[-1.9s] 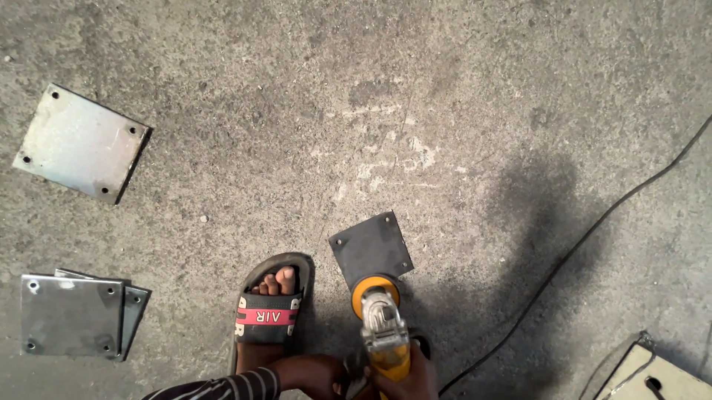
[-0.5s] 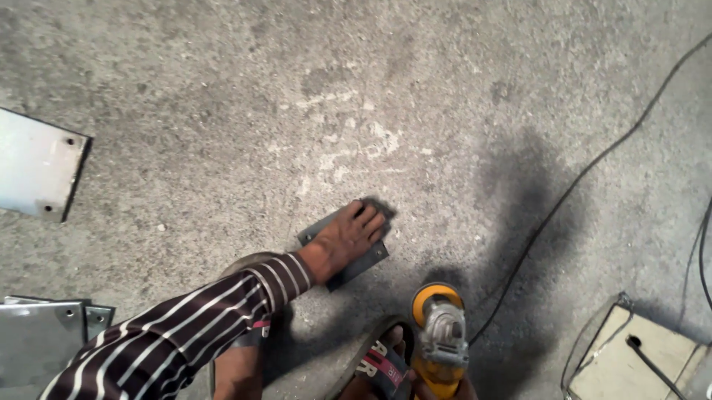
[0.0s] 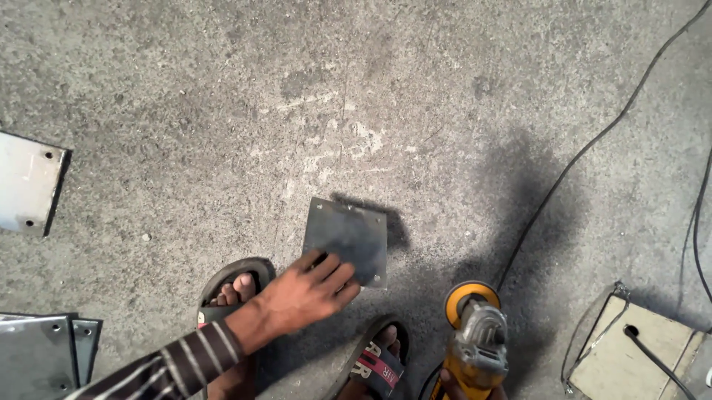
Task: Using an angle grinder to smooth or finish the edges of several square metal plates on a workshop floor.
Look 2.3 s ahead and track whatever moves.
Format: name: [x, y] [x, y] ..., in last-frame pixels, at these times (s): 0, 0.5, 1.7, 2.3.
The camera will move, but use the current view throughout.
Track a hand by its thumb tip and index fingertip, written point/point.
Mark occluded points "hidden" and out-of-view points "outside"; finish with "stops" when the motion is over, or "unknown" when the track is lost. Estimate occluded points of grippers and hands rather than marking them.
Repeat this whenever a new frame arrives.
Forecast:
yellow angle grinder: hidden [417, 330] [399, 304] [369, 305]
dark square metal plate: [346, 241] [339, 265] stops
left hand: [332, 291]/[339, 284] [360, 381]/[362, 360] [403, 387]/[409, 368] [383, 390]/[397, 357]

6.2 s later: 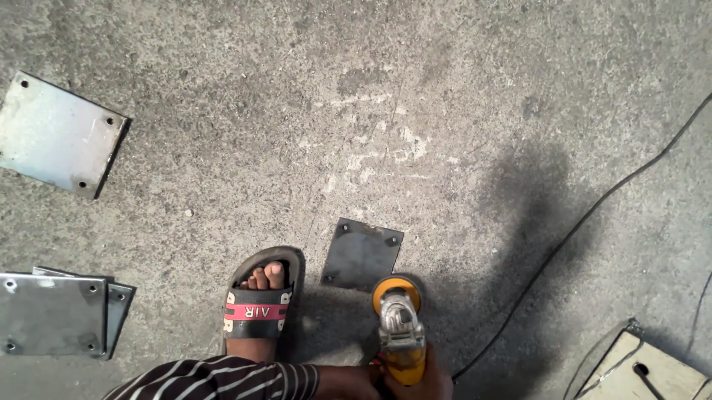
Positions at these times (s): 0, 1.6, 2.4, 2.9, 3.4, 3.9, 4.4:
yellow angle grinder: [402, 336] [411, 297] [374, 281] [378, 285] [379, 287] [383, 289] [381, 282]
right hand: [383, 371]/[417, 333] [392, 339]/[411, 314] [350, 312]/[372, 289] [352, 314]/[370, 294] [354, 312]/[374, 291] [357, 318]/[372, 299] [353, 313]/[370, 294]

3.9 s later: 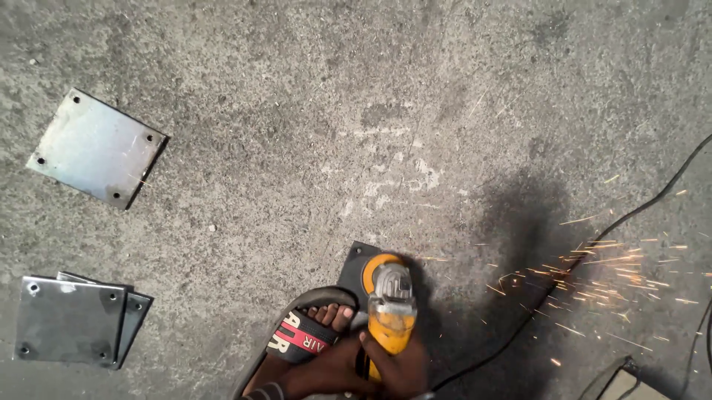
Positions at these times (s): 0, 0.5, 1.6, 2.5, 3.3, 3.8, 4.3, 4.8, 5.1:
yellow angle grinder: [392, 309] [390, 302] [390, 300] [391, 300] [391, 295] stops
right hand: [366, 336]/[380, 318] [363, 331]/[379, 314] [361, 327]/[380, 310] [362, 325]/[378, 308] stops

